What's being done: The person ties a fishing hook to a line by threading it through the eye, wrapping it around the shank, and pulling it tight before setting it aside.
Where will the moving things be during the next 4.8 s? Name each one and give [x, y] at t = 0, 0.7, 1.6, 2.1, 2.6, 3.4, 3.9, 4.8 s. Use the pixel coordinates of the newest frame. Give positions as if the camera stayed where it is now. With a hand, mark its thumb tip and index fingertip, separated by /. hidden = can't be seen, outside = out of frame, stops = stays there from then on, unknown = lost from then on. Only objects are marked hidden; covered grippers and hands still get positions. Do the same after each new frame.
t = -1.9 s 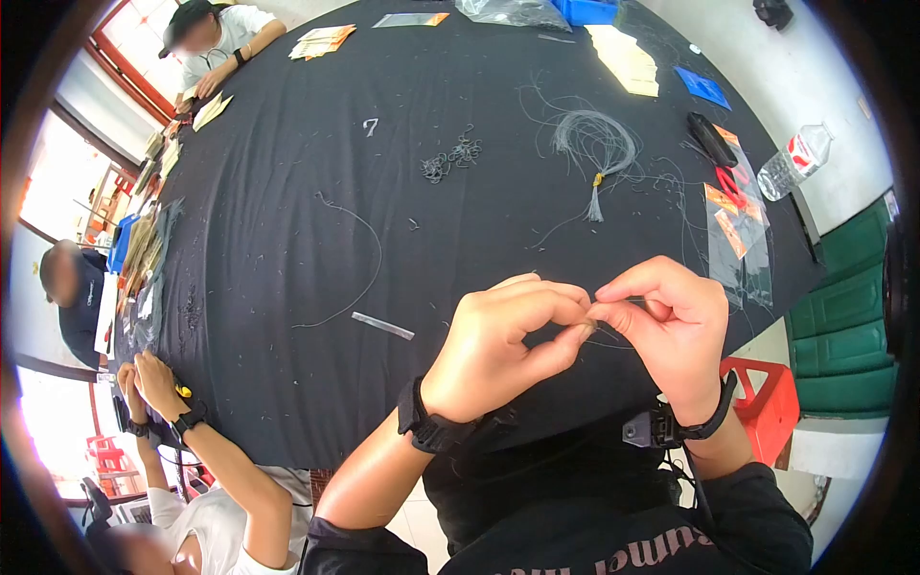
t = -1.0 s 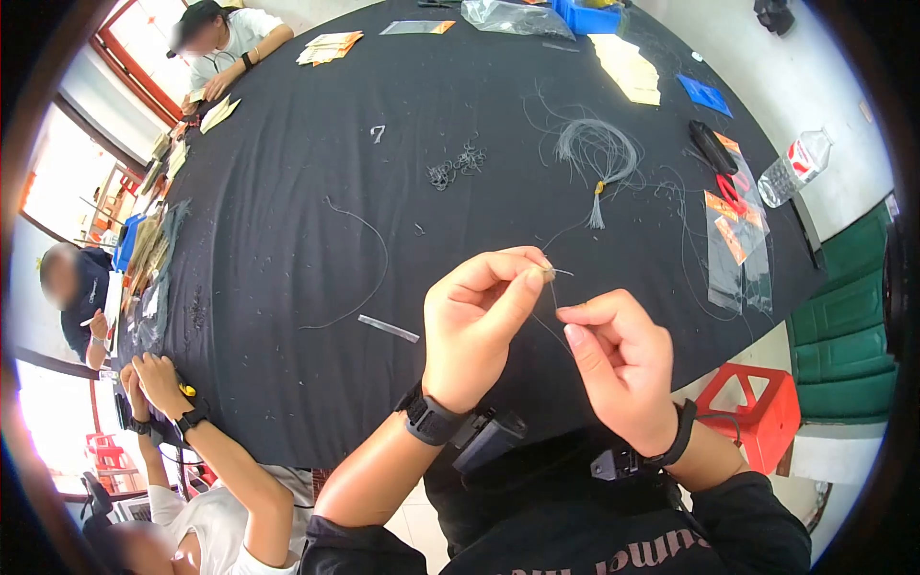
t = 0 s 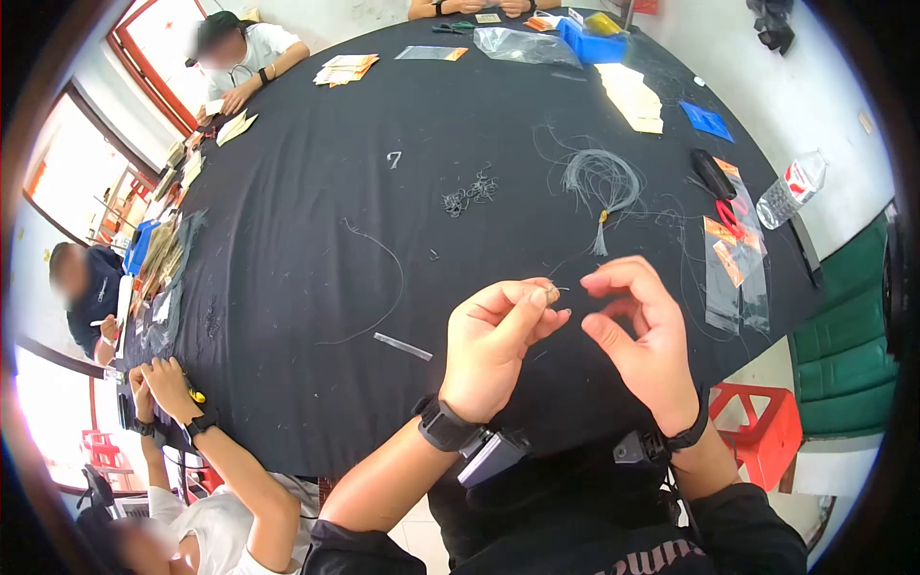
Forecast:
small dark fishing hook: [553, 293] [559, 301] [571, 315] [567, 311] [572, 317] [571, 313] [575, 325] [567, 321]
thin grey fishing line strand: [546, 349] [569, 298] [578, 311] [572, 307] [578, 312] [583, 308] [582, 320] [578, 318]
left hand: [532, 293]/[545, 296] [540, 299]/[552, 301] [562, 315]/[567, 315] [553, 309]/[561, 309] [563, 316]/[569, 317] [557, 313]/[561, 317] [566, 324]/[568, 325] [557, 320]/[560, 322]
right hand: [578, 324]/[591, 283] [568, 321]/[573, 307] [579, 307]/[590, 307] [578, 308]/[587, 297] [587, 311]/[598, 306] [591, 311]/[599, 301] [588, 317]/[596, 312] [586, 317]/[595, 310]

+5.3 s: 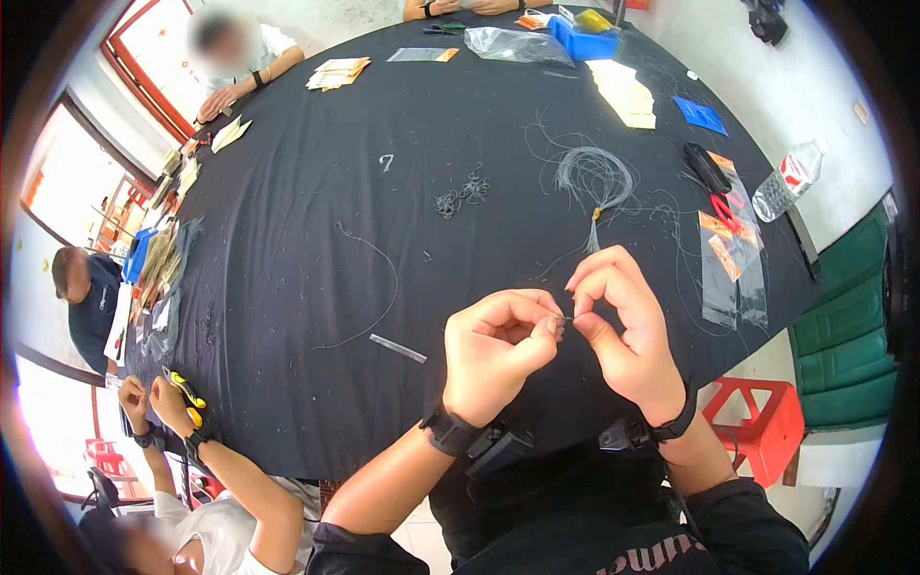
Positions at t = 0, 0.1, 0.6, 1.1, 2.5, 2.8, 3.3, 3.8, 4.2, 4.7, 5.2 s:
small dark fishing hook: [559, 323] [561, 327] [548, 311] [515, 291] [562, 323] [557, 321] [558, 320] [554, 318] [549, 315] [549, 311] [543, 303]
thin grey fishing line strand: [571, 318] [573, 319] [584, 311] [643, 277] [568, 320] [563, 318] [563, 317] [561, 318] [554, 315] stops
left hand: [552, 323]/[552, 323] [554, 324]/[554, 323] [534, 312]/[537, 312] [503, 285]/[503, 296] [541, 315]/[546, 318] [544, 315]/[546, 319] [547, 321]/[550, 323] [545, 318]/[548, 318] [538, 309]/[537, 310] [537, 308]/[538, 313] [529, 305]/[533, 309]
right hand: [577, 317]/[588, 313] [581, 318]/[587, 315] [609, 297]/[619, 304] [787, 252]/[780, 256] [577, 322]/[579, 308] [571, 321]/[574, 309] [573, 317]/[576, 310] [570, 316]/[559, 303] [562, 323]/[554, 300] [564, 317]/[561, 300] [566, 320]/[560, 292]

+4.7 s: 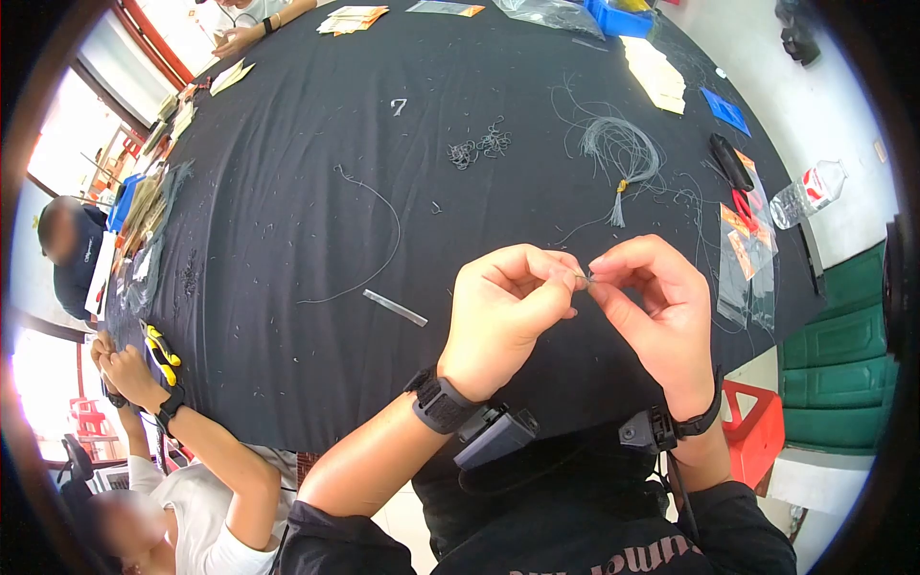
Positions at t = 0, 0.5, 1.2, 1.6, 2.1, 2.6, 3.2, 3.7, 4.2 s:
small dark fishing hook: [582, 280] [576, 270] [558, 255] [556, 254] [577, 270] [578, 274] [577, 273] [578, 274] [574, 267]
left hand: [569, 275]/[569, 280] [560, 270]/[563, 275] [542, 257]/[545, 264] [540, 254]/[545, 265] [562, 272]/[561, 277] [564, 277]/[565, 277] [565, 277]/[565, 277] [565, 276]/[565, 276] [555, 268]/[559, 274]
right hand: [598, 289]/[599, 269] [598, 293]/[598, 260] [616, 288]/[608, 276] [611, 303]/[602, 285] [592, 285]/[595, 265] [597, 286]/[597, 267] [600, 284]/[598, 269] [600, 286]/[598, 270] [598, 278]/[601, 267]

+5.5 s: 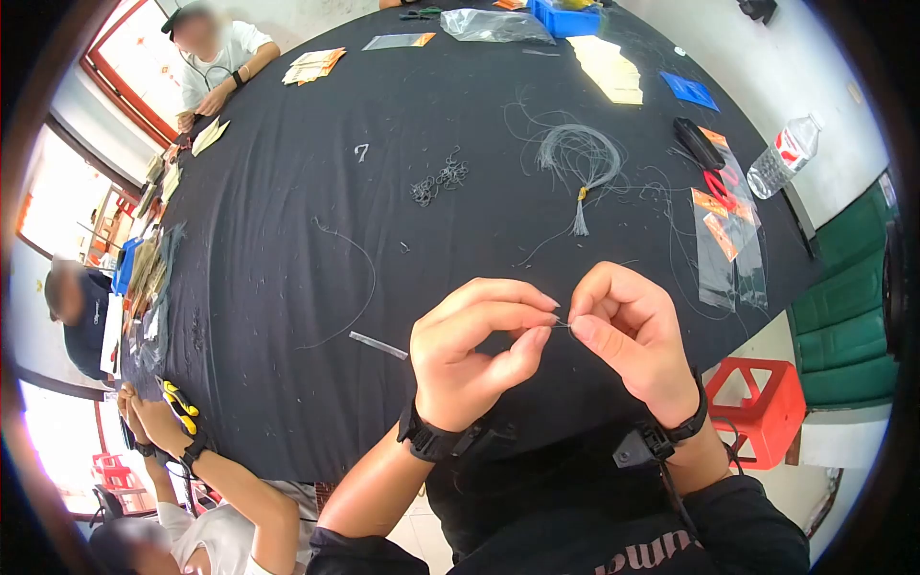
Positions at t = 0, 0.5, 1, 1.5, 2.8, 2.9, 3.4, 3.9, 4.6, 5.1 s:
small dark fishing hook: [558, 321] [565, 335] [555, 340] [557, 345] [576, 338] [575, 338] [576, 331] [558, 341] stops
thin grey fishing line strand: [571, 325] [575, 323] [587, 289] [582, 293] stops
left hand: [540, 327]/[539, 313] [560, 337]/[550, 323] [556, 328]/[542, 337] [554, 334]/[544, 340] [575, 360]/[549, 329] [571, 357]/[548, 329] [552, 338]/[556, 326] [538, 346]/[533, 343] [532, 349]/[535, 344] [539, 344]/[544, 335]
right hand: [574, 320]/[579, 320] [573, 333]/[583, 329] [571, 335]/[578, 336] [574, 337]/[581, 337] [585, 328]/[589, 323] [584, 329]/[591, 324] [585, 324]/[591, 320] [577, 335]/[585, 333] [573, 343]/[570, 338] [575, 344]/[570, 336]

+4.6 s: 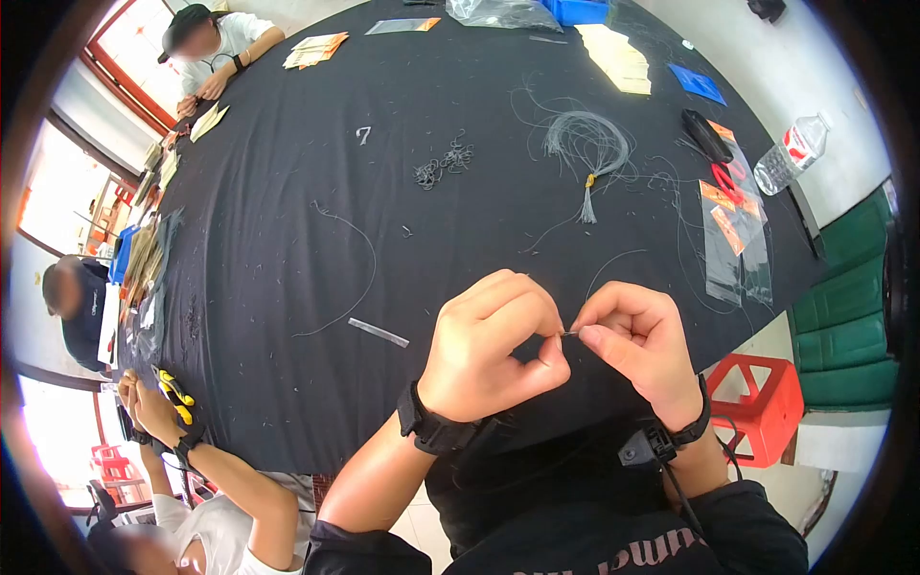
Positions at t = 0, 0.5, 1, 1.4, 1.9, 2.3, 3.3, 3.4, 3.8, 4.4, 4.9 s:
small dark fishing hook: [566, 332] [572, 332] [581, 325] [578, 324] [574, 320] [562, 330] [587, 324] stops
left hand: [541, 338]/[545, 333] [548, 333]/[554, 323] [569, 312]/[574, 349] [565, 310]/[566, 349] [564, 328]/[571, 342] [547, 339]/[545, 350] [568, 325]/[567, 321] [567, 326]/[567, 321] [568, 330]/[578, 320] [560, 335]/[582, 324] [558, 335]/[581, 323]
right hand: [584, 332]/[580, 327] [585, 333]/[580, 325] [590, 333]/[587, 318] [587, 337]/[586, 319] [589, 331]/[588, 314] [582, 342]/[584, 325] [594, 337]/[600, 317] stops

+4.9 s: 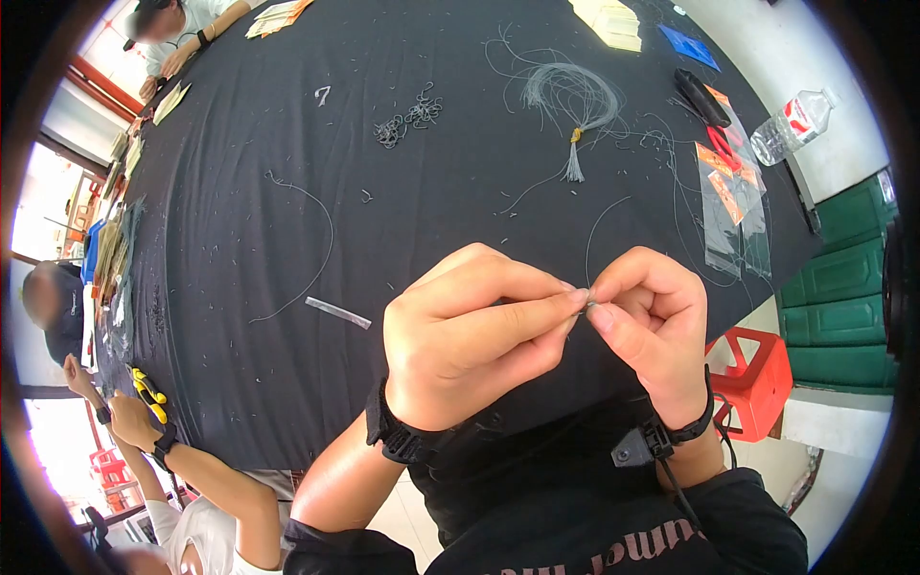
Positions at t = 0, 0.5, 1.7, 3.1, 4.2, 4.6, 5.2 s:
small dark fishing hook: [588, 303] [573, 298] [561, 302] [561, 309] stops
left hand: [545, 314]/[574, 301] [550, 310]/[549, 316] [542, 288]/[551, 314] [545, 301]/[546, 321] [543, 318]/[538, 326] stops
right hand: [589, 317]/[592, 297] [589, 309]/[593, 289] [575, 306]/[577, 291] [572, 310]/[571, 302] stops

